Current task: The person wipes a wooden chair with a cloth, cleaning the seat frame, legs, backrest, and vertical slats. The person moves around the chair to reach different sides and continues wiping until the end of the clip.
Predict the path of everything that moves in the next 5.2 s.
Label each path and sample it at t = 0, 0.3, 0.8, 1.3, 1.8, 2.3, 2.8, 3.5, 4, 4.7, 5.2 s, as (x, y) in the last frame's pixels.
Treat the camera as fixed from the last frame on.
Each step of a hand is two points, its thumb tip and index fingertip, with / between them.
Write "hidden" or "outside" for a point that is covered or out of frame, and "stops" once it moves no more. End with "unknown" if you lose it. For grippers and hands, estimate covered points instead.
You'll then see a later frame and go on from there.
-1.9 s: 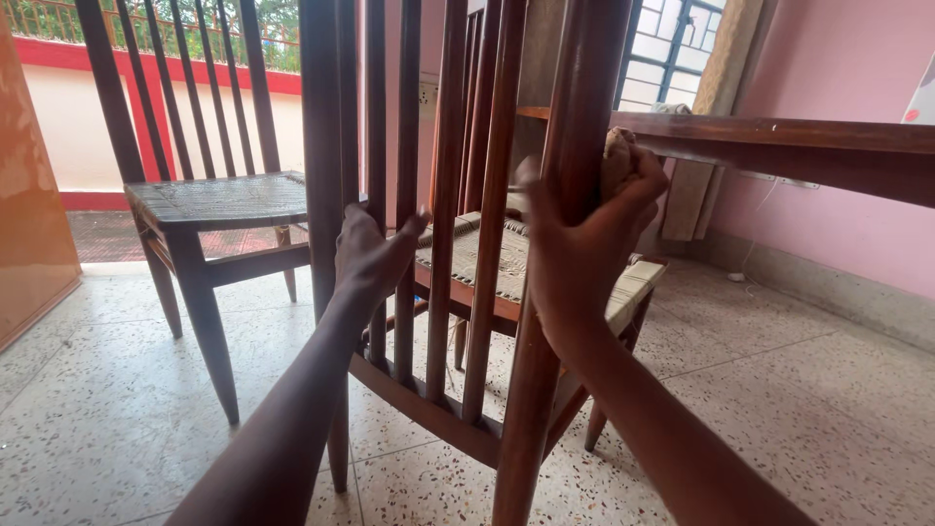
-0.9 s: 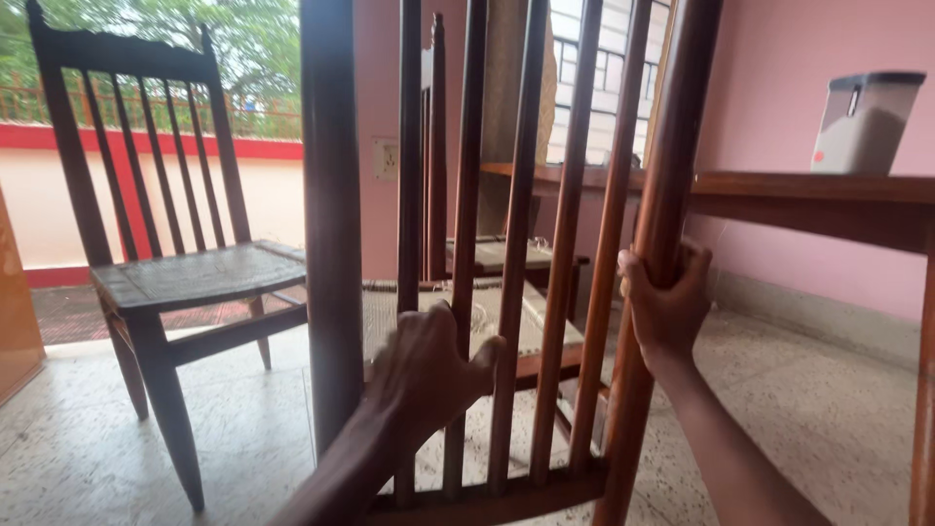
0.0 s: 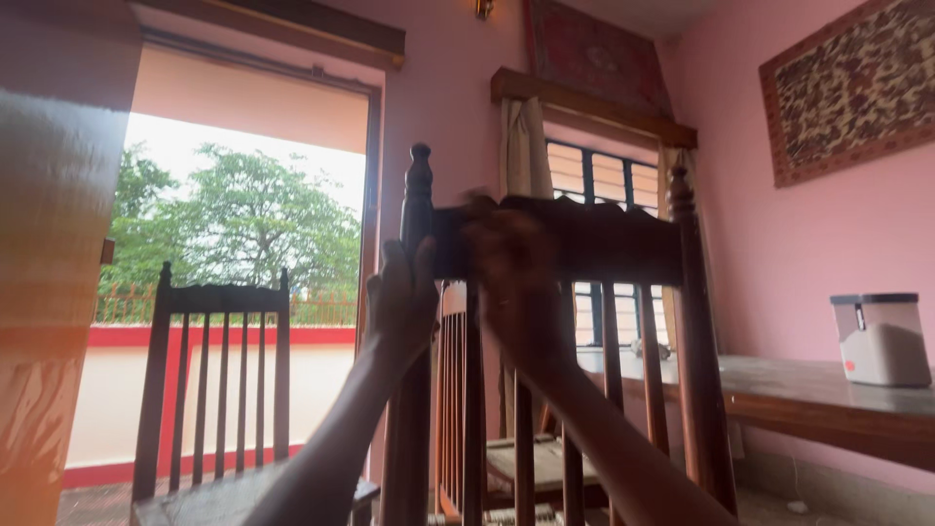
yellow-brown cloth: (489, 222) (387, 187) (416, 180) (620, 193) (447, 182) (450, 167) (426, 158) (401, 176) (414, 218) (475, 220) (498, 221)
left hand: (427, 249)/(410, 257) (432, 279)/(425, 243) (423, 279)/(409, 237) (414, 240)/(409, 203) (399, 183)/(415, 211) (394, 193)/(411, 226) (344, 236)/(389, 248) (362, 290)/(410, 322) (351, 276)/(405, 329) (403, 271)/(409, 329) (411, 279)/(399, 310)
right hand: (491, 259)/(484, 226) (405, 219)/(397, 197) (431, 215)/(402, 183) (616, 189)/(613, 164) (434, 208)/(437, 190) (442, 177)/(443, 157) (409, 198)/(404, 178) (381, 201)/(383, 186) (422, 253)/(396, 229) (482, 273)/(453, 231) (509, 267)/(481, 226)

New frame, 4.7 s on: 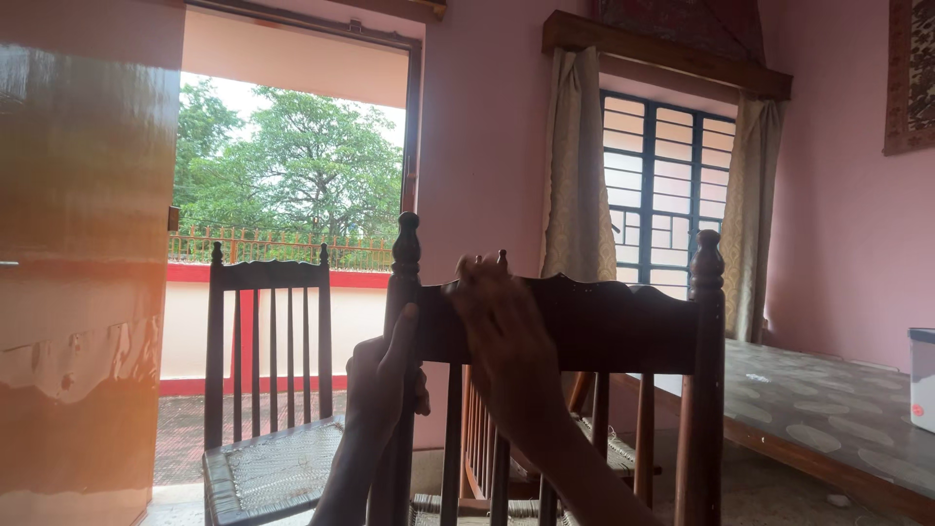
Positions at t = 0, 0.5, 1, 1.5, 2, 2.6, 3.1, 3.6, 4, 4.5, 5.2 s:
yellow-brown cloth: (476, 272) (499, 274) (602, 254) (683, 255) (714, 249) (694, 257) (626, 256) (609, 259) (630, 255) (632, 251) (541, 249)
left hand: (408, 312)/(415, 367) (415, 321)/(407, 345) (510, 261)/(488, 274) (507, 260)/(484, 286) (506, 262)/(485, 287) (507, 260)/(484, 285) (505, 260)/(485, 282) (505, 260)/(485, 288) (504, 261)/(484, 286) (505, 261)/(485, 288) (499, 264)/(481, 288)
right hand: (483, 324)/(451, 288) (511, 320)/(479, 283) (595, 280)/(585, 240) (680, 271)/(668, 254) (722, 261)/(721, 233) (692, 273)/(673, 258) (623, 251)/(608, 263) (593, 250)/(604, 273) (623, 249)/(628, 282) (624, 245)/(617, 266) (526, 237)/(535, 248)

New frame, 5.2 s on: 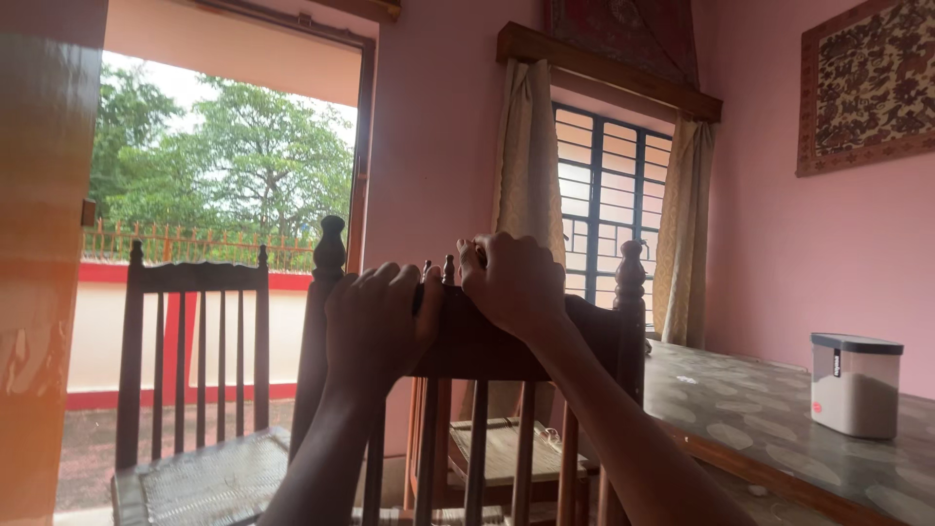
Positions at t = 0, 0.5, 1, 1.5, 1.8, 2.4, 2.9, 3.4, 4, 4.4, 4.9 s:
yellow-brown cloth: (479, 254) (566, 273) (499, 261) (450, 247) (449, 247) (470, 284) (469, 289) (389, 267) (453, 274) (377, 274) (398, 267)
left hand: (432, 268)/(414, 291) (440, 270)/(417, 296) (437, 268)/(416, 290) (426, 256)/(405, 278) (418, 259)/(406, 263) (469, 301)/(445, 233) (483, 287)/(456, 240) (407, 260)/(401, 253) (480, 242)/(472, 244) (415, 253)/(391, 255) (423, 244)/(412, 262)
right hand: (464, 241)/(474, 253) (557, 257)/(567, 284) (495, 249)/(498, 257) (439, 248)/(462, 229) (442, 249)/(453, 240) (483, 222)/(445, 266) (494, 225)/(459, 281) (507, 252)/(500, 274) (500, 248)/(502, 294) (492, 251)/(495, 294) (490, 252)/(490, 295)

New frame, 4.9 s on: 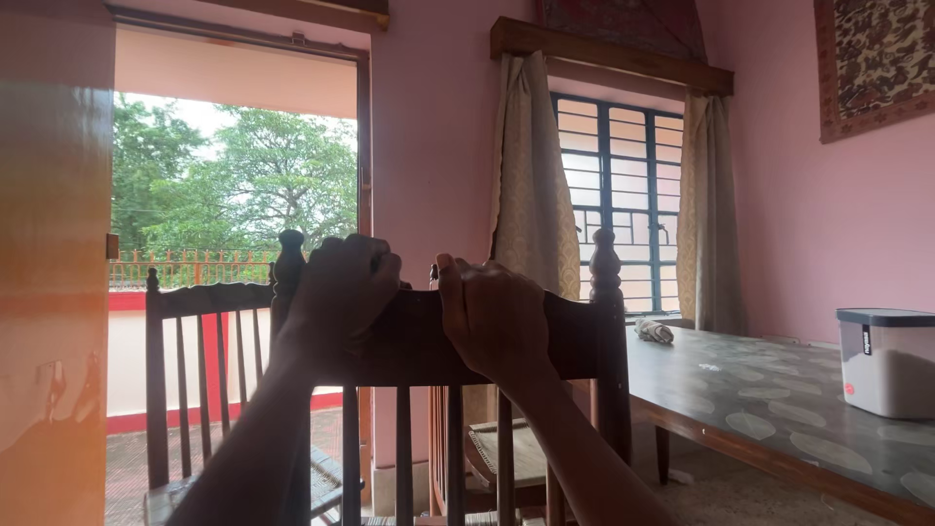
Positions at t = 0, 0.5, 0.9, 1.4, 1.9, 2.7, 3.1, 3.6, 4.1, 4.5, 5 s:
yellow-brown cloth: (365, 285) hidden hidden hidden hidden (342, 287) (328, 340) (423, 280) (433, 307) (422, 381) (380, 370)
left hand: (388, 259)/(380, 277) (386, 258)/(374, 281) (410, 261)/(393, 278) (391, 270)/(375, 281) (387, 266)/(367, 292) (378, 327)/(363, 307) (365, 367)/(354, 360) (389, 277)/(424, 287) (353, 253)/(354, 258) (355, 292)/(342, 296) (352, 291)/(341, 295)
right hand: (446, 261)/(458, 303) (448, 260)/(462, 300) (448, 262)/(465, 302) (447, 262)/(459, 298) (447, 260)/(463, 305) (446, 258)/(460, 297) (445, 260)/(459, 302) (397, 325)/(415, 250) (414, 354)/(427, 290) (400, 406)/(424, 348) (379, 390)/(375, 348)

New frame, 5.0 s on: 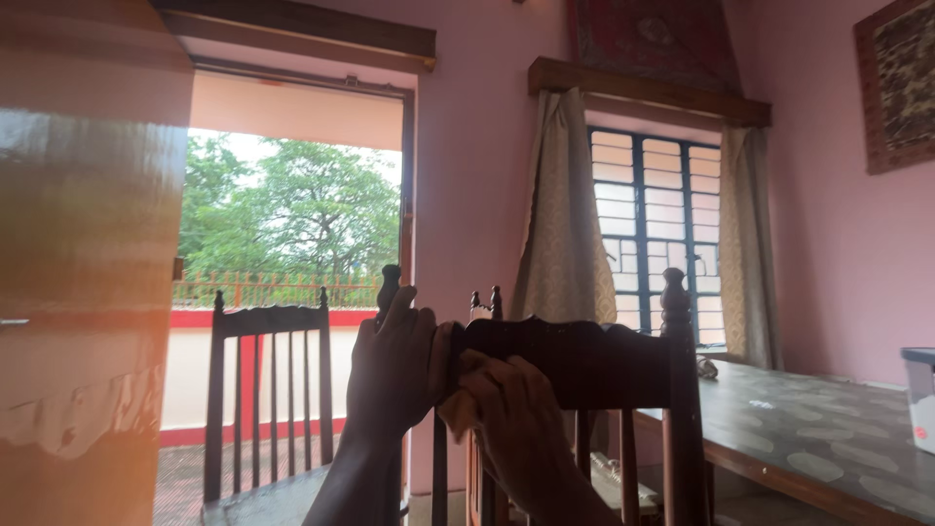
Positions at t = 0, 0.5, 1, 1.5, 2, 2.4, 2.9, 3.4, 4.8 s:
yellow-brown cloth: (467, 400) (605, 407) (660, 439) (685, 461) (666, 426) outside (674, 473) (680, 406) (660, 474)
left hand: (444, 325)/(430, 327) (444, 330)/(429, 334) (443, 333)/(427, 339) (439, 332)/(426, 336) (443, 395)/(409, 335) (486, 461)/(449, 400) (540, 456)/(467, 440) (539, 468)/(493, 484) (541, 461)/(493, 472)
right hand: (463, 419)/(467, 379) (589, 407)/(594, 390) (660, 438)/(666, 418) (644, 466)/(695, 437) (654, 426)/(689, 394) outside/(681, 486) (664, 460)/(682, 440) (673, 390)/(683, 382) (655, 454)/(673, 449)

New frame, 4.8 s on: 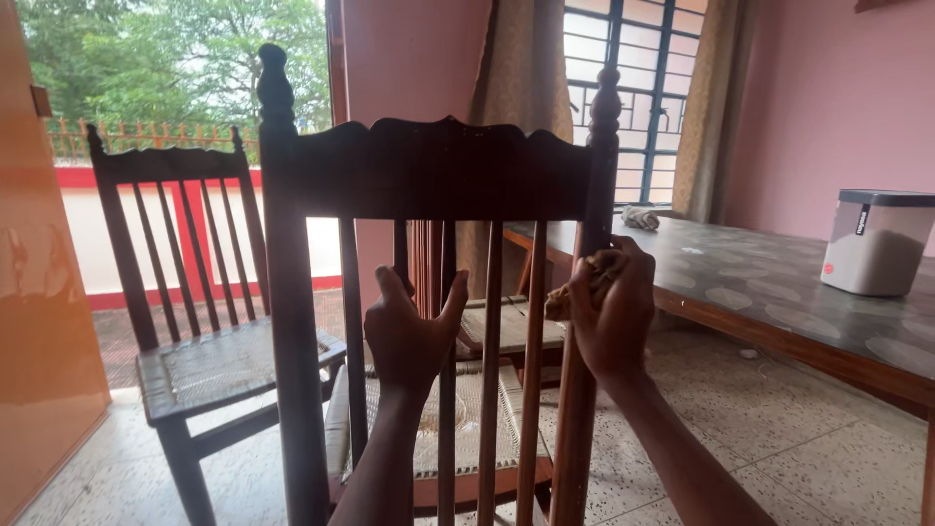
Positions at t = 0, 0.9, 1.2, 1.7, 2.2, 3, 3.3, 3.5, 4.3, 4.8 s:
yellow-brown cloth: (587, 283) (585, 283) (582, 231) (549, 232) (548, 275) (524, 263) (528, 339) (528, 251) (531, 251) (540, 334)
left hand: (465, 277)/(415, 290) (462, 279)/(409, 288) (444, 276)/(411, 291) (421, 275)/(412, 292) stops
right hand: (584, 265)/(603, 259) (578, 285)/(599, 252) (577, 233)/(608, 207) (527, 240)/(552, 213) (530, 277)/(571, 246) (523, 280)/(536, 244) (521, 347)/(535, 315) (528, 259)/(531, 236) (536, 260)/(539, 236) (546, 339)/(548, 319)

